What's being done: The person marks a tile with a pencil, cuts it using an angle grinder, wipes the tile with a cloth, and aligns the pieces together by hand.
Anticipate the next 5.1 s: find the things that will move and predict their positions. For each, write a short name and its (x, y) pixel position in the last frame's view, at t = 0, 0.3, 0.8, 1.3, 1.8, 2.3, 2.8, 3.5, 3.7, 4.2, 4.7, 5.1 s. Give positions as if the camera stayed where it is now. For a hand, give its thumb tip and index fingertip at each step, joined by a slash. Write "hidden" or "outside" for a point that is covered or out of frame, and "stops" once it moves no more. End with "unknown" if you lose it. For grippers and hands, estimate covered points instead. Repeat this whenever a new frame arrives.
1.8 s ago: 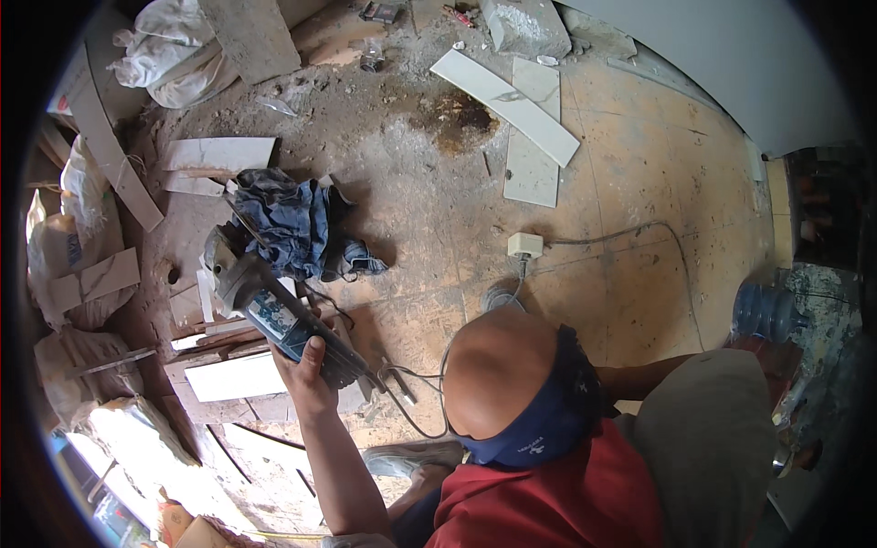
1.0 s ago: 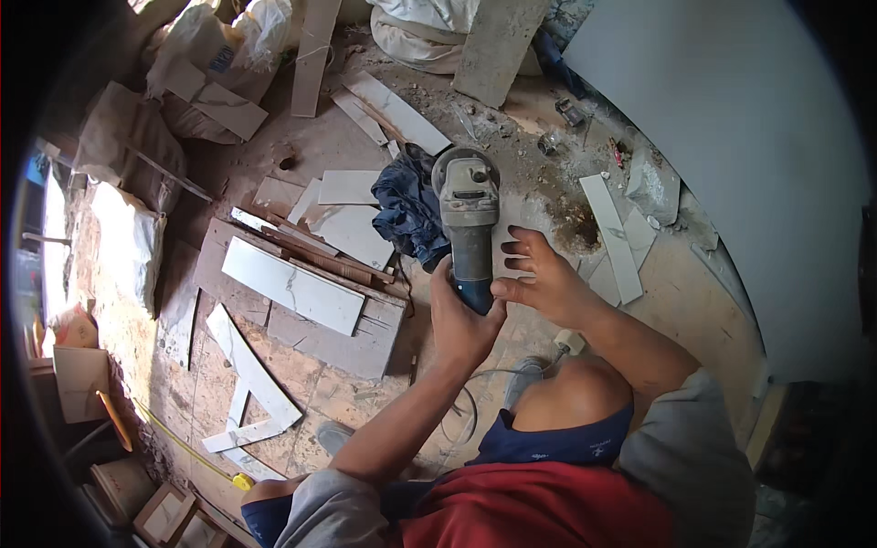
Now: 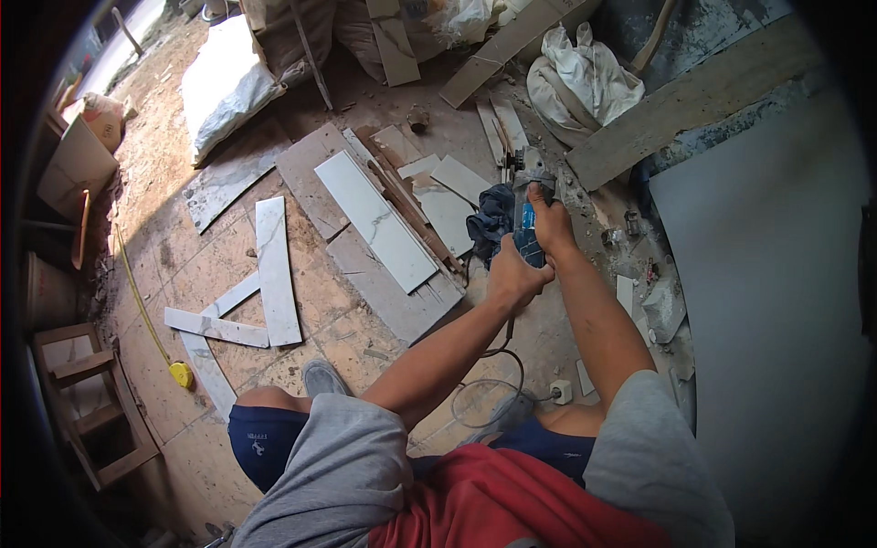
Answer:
blue and gray angle grinder: (529, 212) (525, 219) (522, 214) (496, 195) (386, 179) (336, 173) stops
left hand: (560, 264)/(517, 243) (556, 266)/(513, 250) (542, 275)/(531, 239) (511, 288)/(501, 230) (337, 248)/(339, 227) (346, 231)/(332, 204) (347, 235)/(331, 207) (348, 238)/(330, 208) unknown
right hand: (534, 182)/(537, 208) (528, 186)/(523, 211) (517, 231)/(508, 225) (481, 226)/(484, 214) (385, 215)/(408, 190) (341, 199)/(357, 181) (337, 195)/(353, 177) stops

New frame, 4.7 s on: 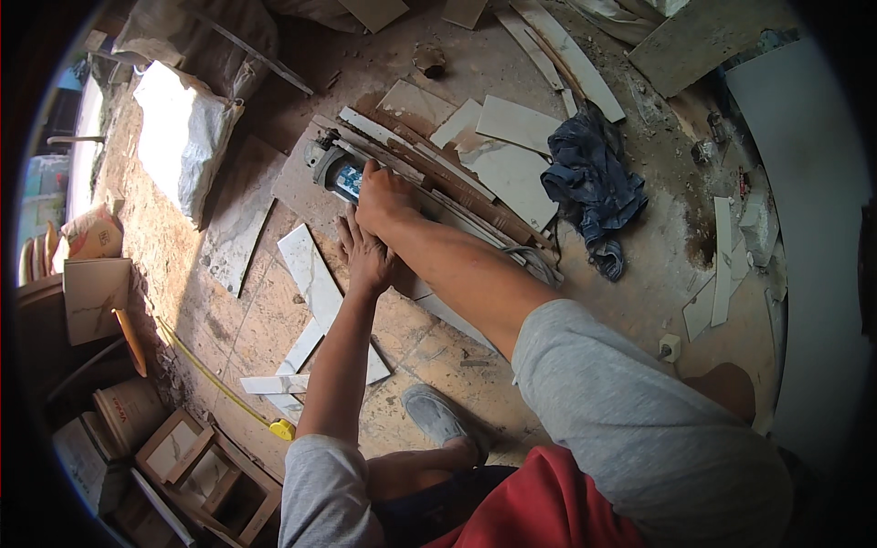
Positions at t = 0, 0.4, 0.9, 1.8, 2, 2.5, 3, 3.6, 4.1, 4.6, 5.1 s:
blue and gray angle grinder: (348, 178) (348, 179) (348, 179) (353, 181) (353, 181) (358, 185) (360, 186) (365, 190) (371, 195) (373, 195) (377, 198)
right hand: (362, 208)/(376, 175) (362, 209)/(377, 174) (362, 211)/(378, 175) (369, 206)/(381, 178) (371, 205)/(382, 178) (372, 212)/(387, 178) (382, 216)/(391, 183) (389, 218)/(398, 186) (396, 223)/(402, 190) (400, 227)/(405, 191) (399, 232)/(408, 192)

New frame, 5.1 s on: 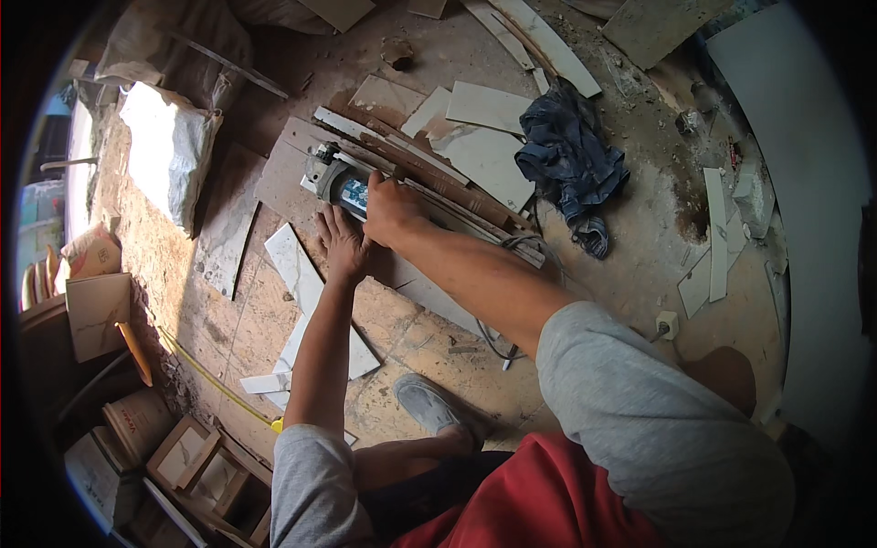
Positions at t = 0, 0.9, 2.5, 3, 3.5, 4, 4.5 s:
blue and gray angle grinder: (352, 192) (358, 194) (368, 199) (371, 201) (375, 204) (380, 205) (382, 207)
right hand: (376, 223)/(383, 184) (377, 229)/(389, 188) (392, 228)/(399, 196) (394, 230)/(403, 196) (399, 232)/(406, 195) (402, 235)/(411, 202) (404, 237)/(413, 204)

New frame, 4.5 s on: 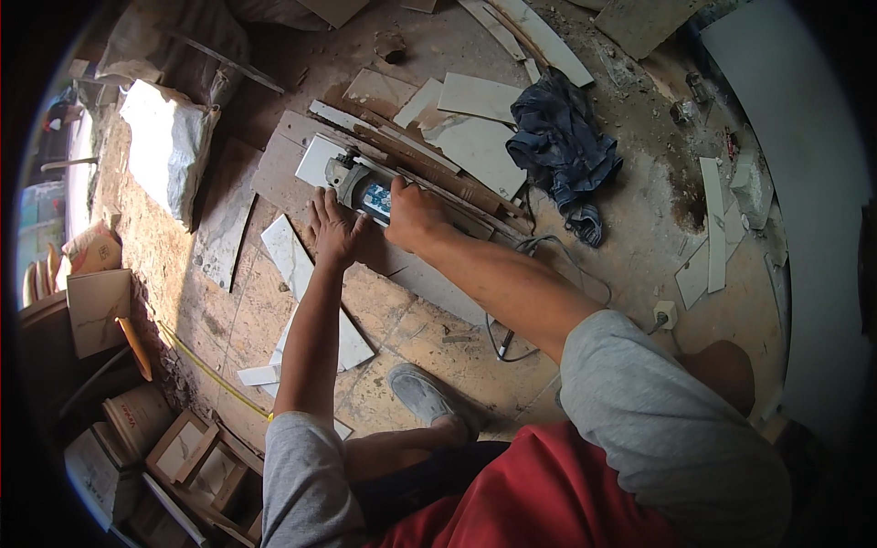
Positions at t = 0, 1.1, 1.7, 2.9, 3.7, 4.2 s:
blue and gray angle grinder: (374, 196) (382, 199) (386, 202) (394, 207) (399, 209) (405, 213)
right hand: (396, 225)/(405, 192) (407, 230)/(411, 195) (407, 231)/(416, 196) (416, 235)/(424, 204) (422, 238)/(430, 205) (428, 241)/(433, 206)

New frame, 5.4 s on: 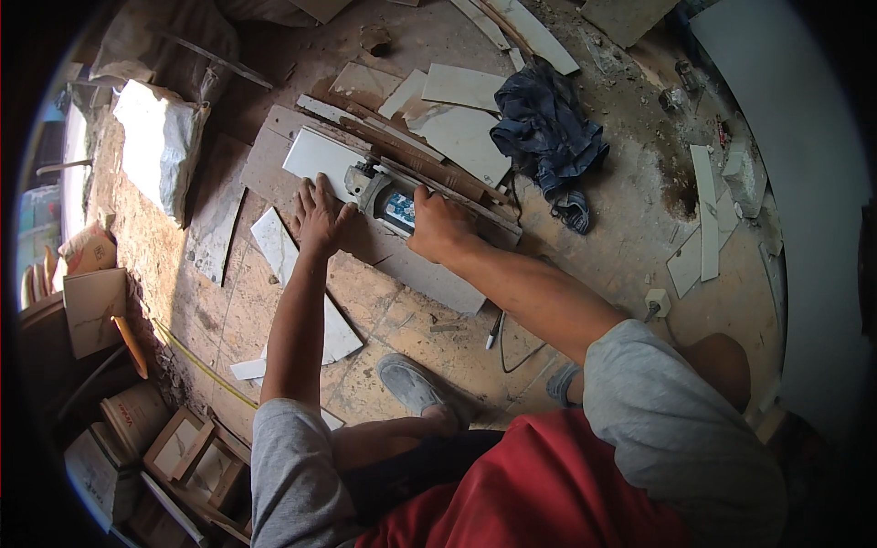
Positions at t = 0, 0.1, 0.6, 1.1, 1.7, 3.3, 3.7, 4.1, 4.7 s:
blue and gray angle grinder: (397, 207) (398, 207) (402, 208) (403, 210) (408, 212) (419, 217) (421, 218) (425, 221) (428, 224)
right hand: (421, 234)/(428, 201) (422, 235)/(428, 201) (424, 239)/(430, 202) (426, 239)/(434, 205) (431, 241)/(437, 206) (439, 248)/(447, 214) (443, 249)/(449, 214) (447, 249)/(453, 216) (451, 251)/(456, 218)

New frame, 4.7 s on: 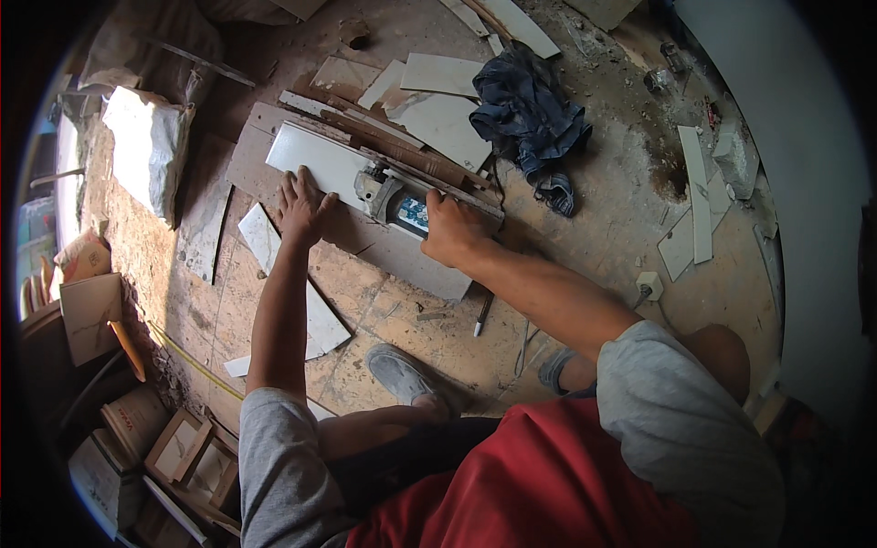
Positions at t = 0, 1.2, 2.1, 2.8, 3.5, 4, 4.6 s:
blue and gray angle grinder: (410, 211) (412, 212) (407, 209) (414, 212) (420, 216) (424, 218) (428, 219)
right hand: (433, 238)/(438, 204) (436, 238)/(440, 206) (434, 234)/(436, 204) (439, 239)/(442, 204) (444, 241)/(447, 210) (445, 245)/(451, 211) (450, 245)/(456, 214)

